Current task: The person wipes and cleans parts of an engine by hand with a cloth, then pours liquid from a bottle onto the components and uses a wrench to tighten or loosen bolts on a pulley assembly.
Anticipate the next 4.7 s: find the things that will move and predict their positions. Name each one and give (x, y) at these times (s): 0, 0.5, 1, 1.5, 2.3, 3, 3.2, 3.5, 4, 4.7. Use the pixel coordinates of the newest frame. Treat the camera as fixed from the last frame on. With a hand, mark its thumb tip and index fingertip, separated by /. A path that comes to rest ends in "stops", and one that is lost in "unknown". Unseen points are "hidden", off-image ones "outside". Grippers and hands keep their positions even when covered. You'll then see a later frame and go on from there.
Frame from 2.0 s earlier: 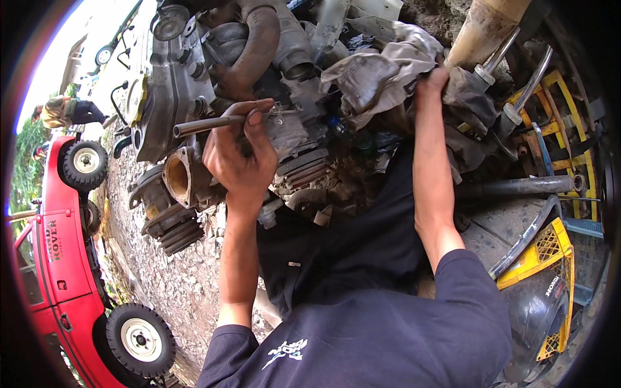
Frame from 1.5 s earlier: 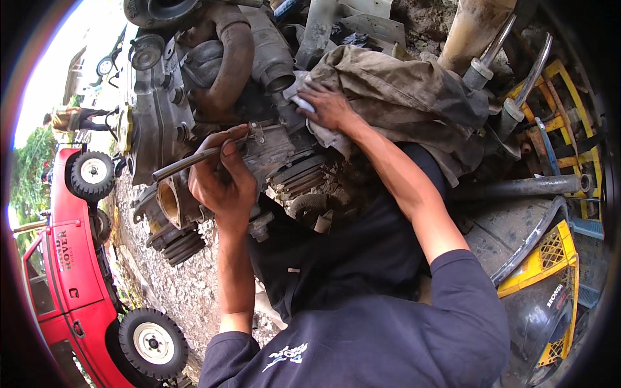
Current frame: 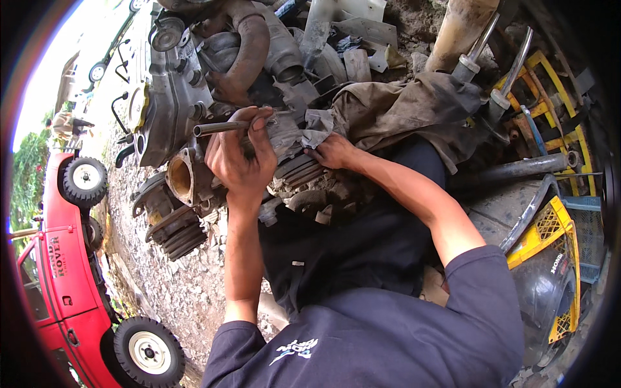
grey-brown cloth rag: (398, 114) (399, 105) (407, 105) (417, 83) (403, 92) stops
metal socket wrench: (228, 126) (235, 120) (236, 114) (238, 150) (279, 156) (284, 136) (260, 152) (229, 215) (233, 224) (228, 214)
clear plastic bottle with blue cap: (340, 127) (340, 127) (340, 127) (340, 127) (329, 118) (314, 108) (293, 110) (269, 181) (257, 244) (263, 318)
left hand: (257, 114)/(251, 115) (258, 116)/(256, 116) (264, 111)/(260, 116) (262, 127)/(259, 126) (287, 145)/(281, 128) (285, 141)/(280, 132) (272, 181)/(266, 174) (234, 229)/(232, 223) (232, 231)/(227, 229) (228, 222)/(228, 218)
right hand: (310, 152)/(310, 141) (320, 120)/(325, 117) (348, 101)/(356, 101) (406, 48)/(411, 45) (321, 134)/(332, 119) (329, 125)/(333, 106) (323, 123)/(331, 103) (327, 162)/(335, 141) (305, 218)/(339, 207) (236, 319)/(273, 319)

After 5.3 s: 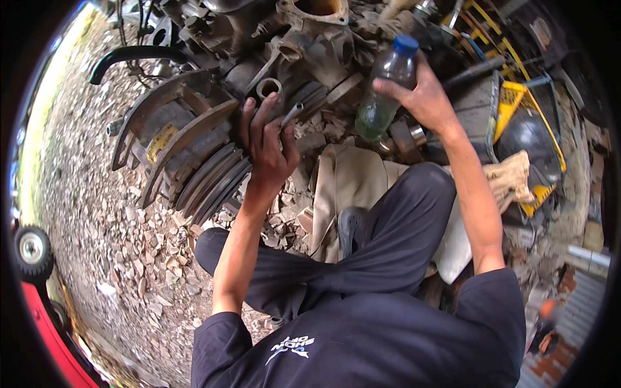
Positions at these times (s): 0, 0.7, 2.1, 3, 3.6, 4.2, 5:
metal socket wrench: (287, 118) (281, 128) (332, 136) (295, 157) (292, 155) (304, 160) (303, 160)
clear plastic bottle with blue cap: (386, 89) (372, 111) (352, 143) (371, 139) (380, 101) (386, 102) (383, 110)
left hand: (286, 123)/(283, 119) (284, 132)/(277, 130) (330, 150)/(317, 150) (287, 171)/(283, 164) (275, 171)/(278, 159) (285, 173)/(289, 161) (285, 174)/(289, 162)
right hand: (378, 85)/(394, 56) (352, 114)/(352, 91) (349, 133)/(370, 103) (356, 126)/(361, 95) (363, 89)/(359, 81) (369, 82)/(365, 79) (363, 89)/(358, 84)

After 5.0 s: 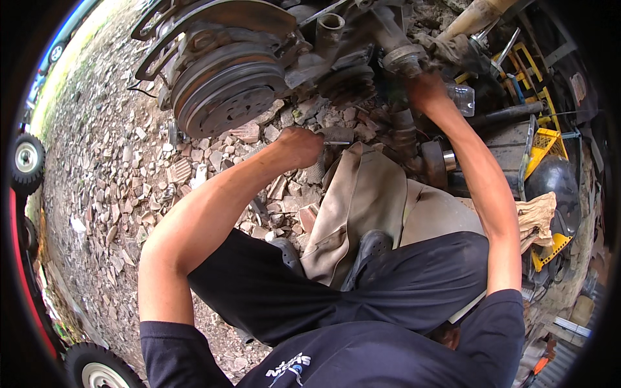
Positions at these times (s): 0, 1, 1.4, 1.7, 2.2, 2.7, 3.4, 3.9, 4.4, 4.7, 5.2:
metal socket wrench: (330, 144) (321, 138) (321, 142) (318, 135) (321, 131) (308, 135) (305, 139) (322, 126) (394, 86) (385, 82) (381, 79)
clear plastic bottle with blue cap: (437, 99) (369, 223) stops
left hand: (306, 152)/(313, 142) (305, 151)/(302, 147) (310, 151)/(304, 146) (310, 145)/(303, 142) (313, 142)/(305, 140) (293, 151)/(289, 152) (286, 155)/(284, 154) (318, 135)/(310, 135) (344, 104)/(323, 85) (344, 110)/(326, 96) (345, 104)/(333, 90)
right hand: (411, 89)/(406, 84) (357, 140)/(375, 111) (338, 100)/(372, 85) (353, 95)/(369, 92) (349, 94)/(365, 92) (337, 112)/(340, 103) (329, 121)/(326, 116) (342, 121)/(332, 124) (406, 75)/(397, 82) (396, 74)/(391, 80) (367, 81)/(365, 82)

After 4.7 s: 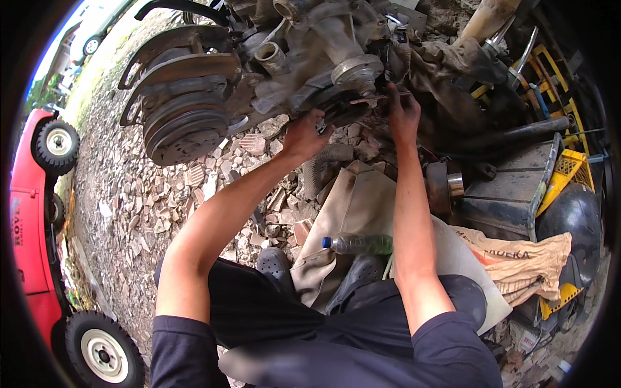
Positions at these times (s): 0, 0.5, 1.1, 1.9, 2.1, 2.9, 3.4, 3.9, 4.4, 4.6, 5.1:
metal socket wrench: (376, 98) (374, 94) (367, 95) (400, 112) (402, 108) (365, 119) (386, 106) (389, 112) (397, 112) (397, 112) (391, 110)
left hand: (334, 128)/(319, 113) (337, 122)/(326, 107) (331, 138)/(318, 114) (323, 138)/(319, 117) (327, 135)/(323, 109) (317, 140)/(316, 110) (312, 141)/(312, 111) (310, 145)/(310, 116) (322, 141)/(321, 111) (325, 136)/(324, 107) (331, 126)/(327, 105)
right hand: (388, 88)/(385, 95) (357, 97)/(357, 98) (354, 106)/(360, 100) (376, 109)/(378, 104) (373, 105)/(380, 99) (354, 114)/(356, 109) (364, 105)/(365, 101) (363, 113)/(365, 110) (378, 109)/(381, 104) (377, 108)/(381, 104) (370, 105)/(371, 105)

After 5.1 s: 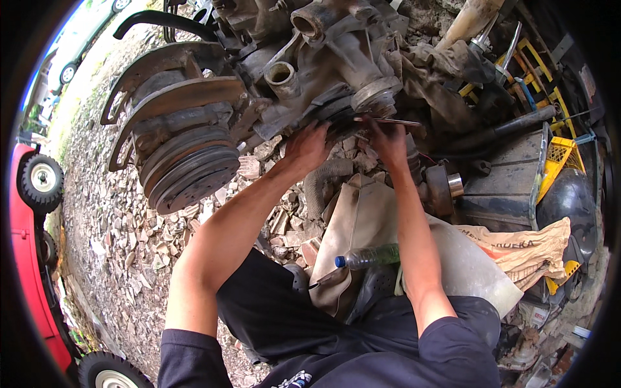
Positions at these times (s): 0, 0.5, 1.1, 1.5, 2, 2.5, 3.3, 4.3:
metal socket wrench: (390, 121) (397, 112) (405, 106) (391, 108) (374, 107) (387, 106) (392, 103) (402, 110)
left hand: (331, 143)/(324, 121) (325, 154)/(319, 127) (325, 156)/(319, 125) (323, 158)/(318, 126) (325, 159)/(321, 126) (303, 163)/(299, 130) (316, 159)/(315, 127) (310, 161)/(309, 127)
right hand: (370, 119)/(369, 118) (373, 112)/(374, 113) (378, 109)/(378, 110) (373, 110)/(373, 109) (358, 112)/(363, 107) (374, 108)/(377, 107) (369, 111)/(373, 111) (376, 114)/(380, 111)

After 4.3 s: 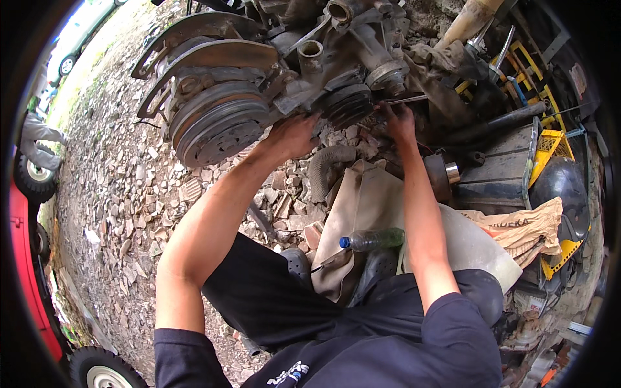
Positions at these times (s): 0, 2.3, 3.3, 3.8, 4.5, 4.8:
metal socket wrench: (402, 101) (386, 96) (395, 101) (422, 103) (402, 101) (409, 105)
left hand: (318, 142)/(318, 111) (322, 142)/(324, 114) (326, 106)/(342, 109) (350, 102)/(323, 117) (344, 105)/(333, 110) (342, 107)/(331, 111)
right hand: (378, 103)/(382, 101) (373, 99)/(373, 96) (377, 99)/(375, 101) (399, 95)/(397, 99) (381, 106)/(383, 108) (388, 107)/(387, 113)

